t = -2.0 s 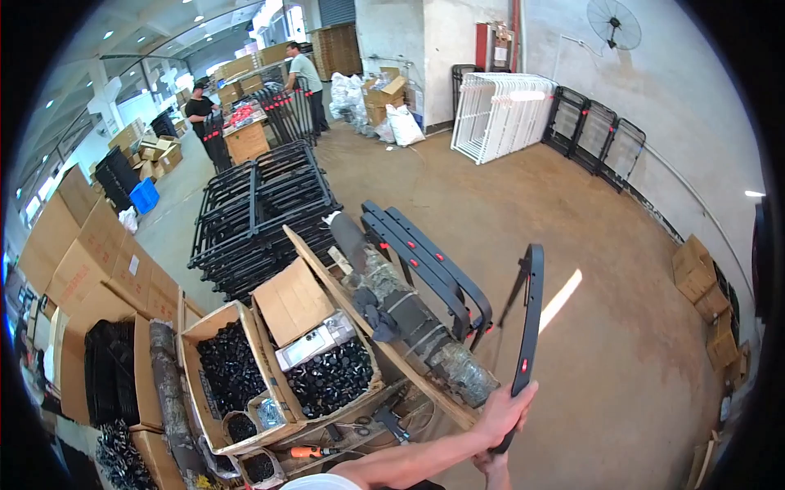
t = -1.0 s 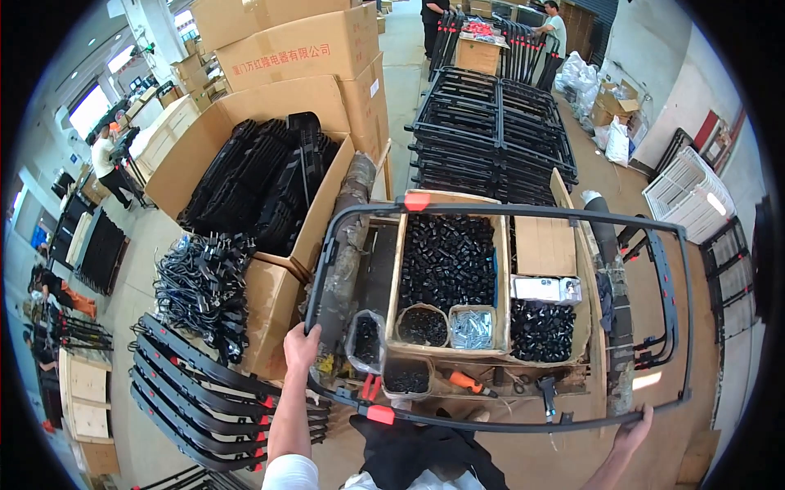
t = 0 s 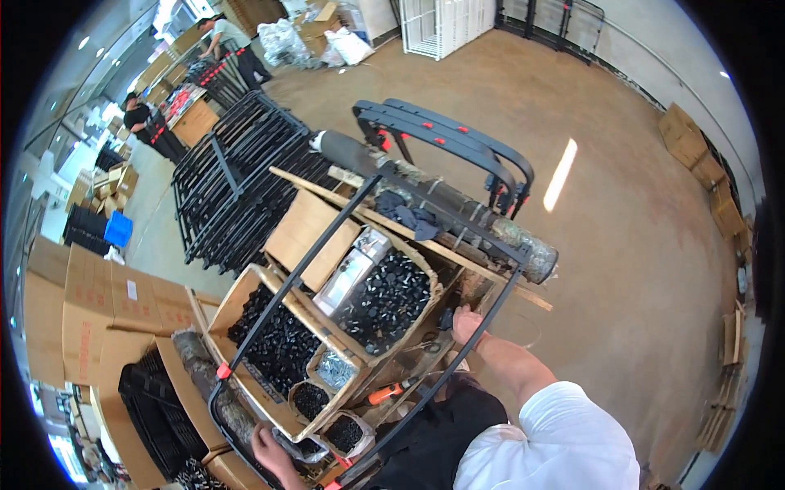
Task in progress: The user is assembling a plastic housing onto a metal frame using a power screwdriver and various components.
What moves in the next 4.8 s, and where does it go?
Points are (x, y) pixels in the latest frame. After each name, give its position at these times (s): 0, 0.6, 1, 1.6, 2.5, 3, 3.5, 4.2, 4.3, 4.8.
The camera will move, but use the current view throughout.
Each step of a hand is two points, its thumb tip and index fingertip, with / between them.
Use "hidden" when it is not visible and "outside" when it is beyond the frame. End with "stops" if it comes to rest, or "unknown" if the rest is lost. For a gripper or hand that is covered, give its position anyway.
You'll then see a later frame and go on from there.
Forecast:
pneumatic power screwdriver: (449, 321) (562, 279) (564, 263) (562, 262) (556, 272) (463, 179) (361, 142) (361, 149) (361, 148) (365, 153)
left hand: (261, 436)/(256, 431) (521, 243)/(527, 239) (548, 237)/(553, 238) (545, 244)/(549, 242) (551, 239)/(555, 239) (448, 145)/(456, 147) (352, 123)/(361, 125) (351, 131)/(359, 132) stops
right hand: (452, 331)/(455, 318) (550, 299)/(560, 299) (536, 271)/(551, 276) (534, 275)/(552, 279) (542, 283)/(546, 277) (451, 191)/(463, 197) (362, 153)/(374, 160) (363, 162)/(379, 167) (363, 162)/(378, 167) (370, 166)/(371, 167)

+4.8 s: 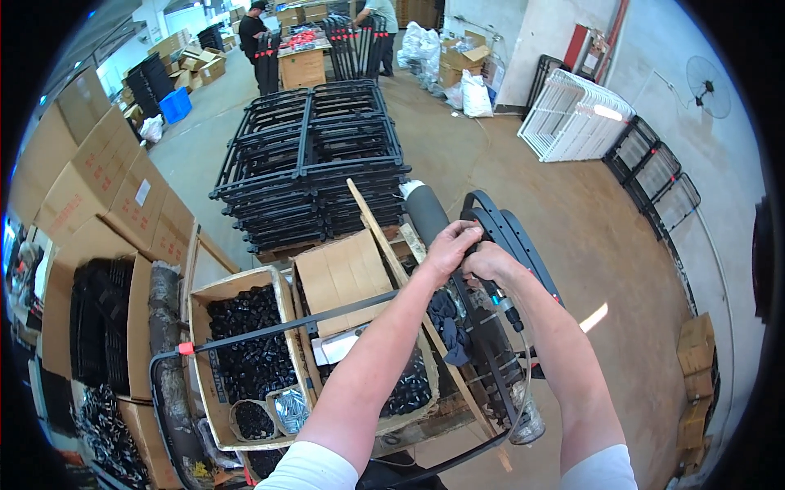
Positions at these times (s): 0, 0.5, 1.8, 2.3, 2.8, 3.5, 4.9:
black metal frame with red clips: (343, 392) (324, 399) (280, 412) stops
pneumatic power screwdriver: (478, 267) (475, 251) (222, 402) (222, 393) (219, 394) (218, 402) (231, 393)
left hand: (480, 228)/(480, 229) (361, 295)/(379, 298) (210, 384)/(221, 390) (212, 379)/(217, 383) (215, 379)/(212, 384) (216, 388)/(211, 396) (227, 379)/(216, 383)
right hand: (467, 271)/(468, 272) (459, 258)/(465, 254) (227, 421)/(222, 389) (225, 418)/(224, 380) (226, 416)/(220, 395) (230, 425)/(224, 402) (242, 415)/(237, 382)

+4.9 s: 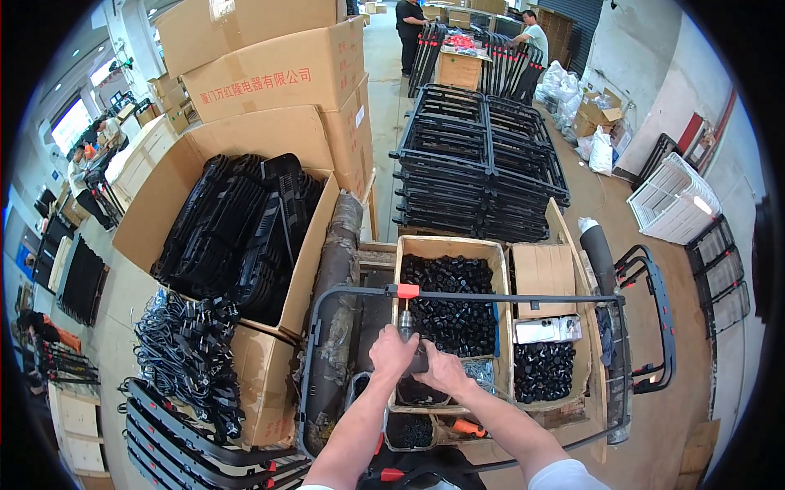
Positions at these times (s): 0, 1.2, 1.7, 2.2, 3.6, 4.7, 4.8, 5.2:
pneumatic power screwdriver: (413, 352) (412, 351) (410, 371) outside outside outside outside outside
left hand: (417, 336)/(395, 337) (419, 334)/(397, 337) (417, 352)/(394, 353) outside (380, 484)/(375, 482) (378, 484)/(373, 483) (378, 485)/(373, 483) outside/(385, 488)
right hand: (417, 377)/(426, 341) (418, 377)/(421, 352) (418, 394)/(421, 367) outside outside outside outside outside

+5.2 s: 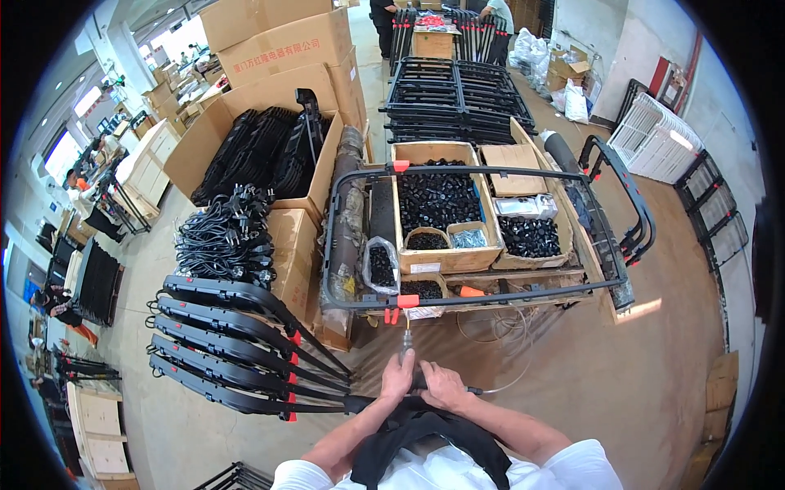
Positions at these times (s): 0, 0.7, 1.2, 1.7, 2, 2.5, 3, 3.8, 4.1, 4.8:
pneumatic power screwdriver: (413, 372) (414, 365) (415, 360) (413, 358) (413, 362) (407, 375) (507, 343) (551, 288) (557, 287) (557, 287)
left hand: (409, 352)/(406, 360) (408, 344)/(404, 352) (413, 340)/(401, 349) (413, 337)/(401, 346) (412, 341)/(402, 348) (409, 357)/(405, 365) (488, 319)/(488, 316) (519, 273)/(518, 269) (512, 267)/(513, 265) (569, 166)/(568, 166)
right hand: (420, 391)/(422, 366) (423, 385)/(427, 353) (423, 381)/(427, 345) (423, 379)/(421, 354) (423, 381)/(421, 358) (423, 394)/(421, 370) (502, 365)/(515, 345) (547, 314)/(551, 303) (564, 280)/(564, 284) (547, 248)/(541, 248)

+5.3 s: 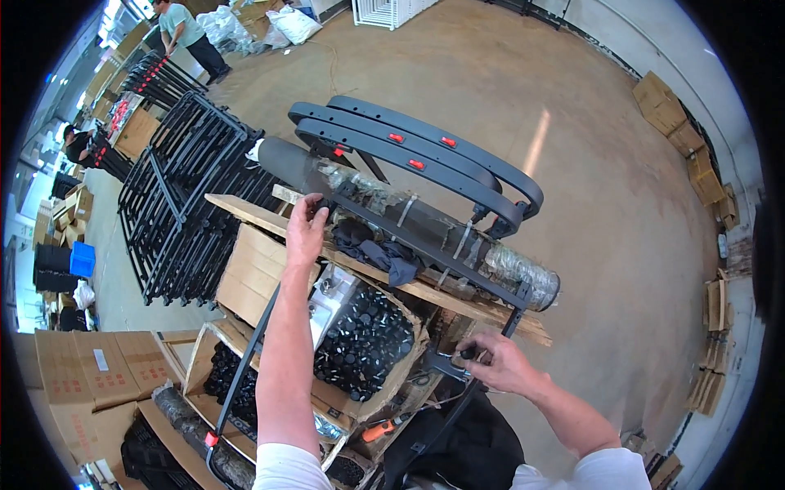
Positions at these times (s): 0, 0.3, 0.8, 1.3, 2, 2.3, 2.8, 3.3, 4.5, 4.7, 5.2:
round black plastic cap: (318, 206) (324, 205) (334, 198) (313, 199) (327, 197) (317, 195) (324, 200) (329, 198) (334, 200) (334, 200) hidden
round black plastic cap: (469, 353) (515, 324) (529, 317) (511, 310) hidden hidden hidden (524, 308) hidden hidden hidden
left hand: (325, 209)/(318, 193) (322, 209)/(327, 193) (327, 203)/(332, 191) (320, 202)/(323, 191) (321, 202)/(326, 191) (319, 202)/(319, 188) (320, 205)/(321, 193) (325, 201)/(325, 189) (308, 205)/(285, 187) (307, 202)/(290, 198) (335, 209)/(329, 193)
right hand: (470, 364)/(462, 349) (513, 337)/(513, 319) (528, 329)/(527, 311) (512, 316)/(521, 302) (508, 307)/(525, 296) (506, 316)/(524, 293) (524, 329)/(535, 320) (542, 326)/(542, 316) (520, 311)/(540, 315) (519, 310)/(539, 314) (517, 308)/(537, 301)

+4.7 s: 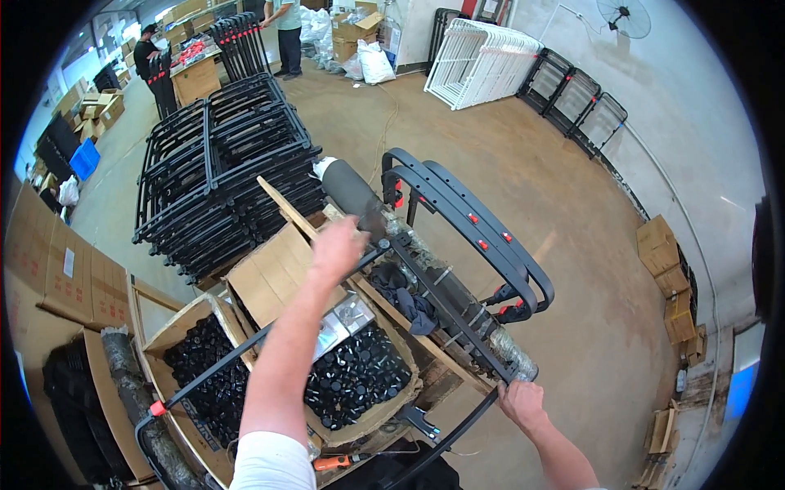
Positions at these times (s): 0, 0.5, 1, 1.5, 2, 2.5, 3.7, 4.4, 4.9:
left hand: (360, 234)/(345, 222) (381, 251)/(382, 235) (168, 463)/(166, 457) unknown
right hand: (499, 387)/(513, 394) (498, 384)/(513, 383) (500, 378)/(510, 372) (448, 470)/(448, 446) (357, 475)/(373, 456) unknown

